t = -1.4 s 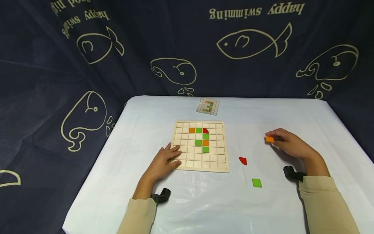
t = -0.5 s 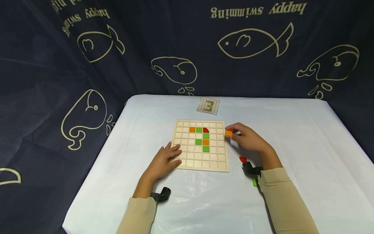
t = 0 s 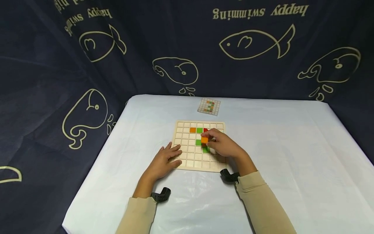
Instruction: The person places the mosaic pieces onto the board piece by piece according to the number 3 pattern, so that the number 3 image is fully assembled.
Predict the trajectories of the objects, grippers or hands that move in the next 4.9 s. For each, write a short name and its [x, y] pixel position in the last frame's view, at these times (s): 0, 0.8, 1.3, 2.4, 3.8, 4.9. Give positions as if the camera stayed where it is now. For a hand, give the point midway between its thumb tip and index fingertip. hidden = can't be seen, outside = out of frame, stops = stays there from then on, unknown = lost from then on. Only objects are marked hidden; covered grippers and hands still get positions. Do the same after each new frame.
orange square mosaic tile: [205, 140] [190, 154] stops
right hand: [205, 140] [190, 155] [191, 156] [189, 156] [251, 168] [257, 181]

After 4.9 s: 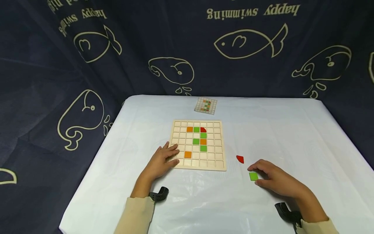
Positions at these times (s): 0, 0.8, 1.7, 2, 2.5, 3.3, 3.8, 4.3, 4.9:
green square mosaic tile: [254, 176] [250, 164] [207, 146] [197, 149] [195, 153] stops
right hand: [253, 179] [250, 166] [206, 147] [196, 150] [194, 154] [194, 156] [195, 155] [210, 150] [232, 154]

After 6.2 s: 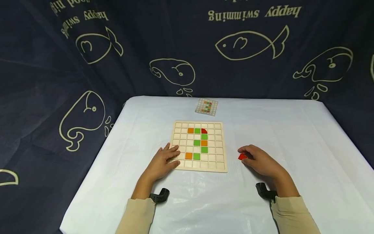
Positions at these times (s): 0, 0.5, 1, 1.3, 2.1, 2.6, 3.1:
red quarter-circle mosaic tile: [243, 157] [242, 156] [241, 156] [237, 154] [213, 152] [205, 154] hidden
right hand: [242, 157] [242, 158] [241, 158] [237, 156] [213, 154] [205, 156] unknown

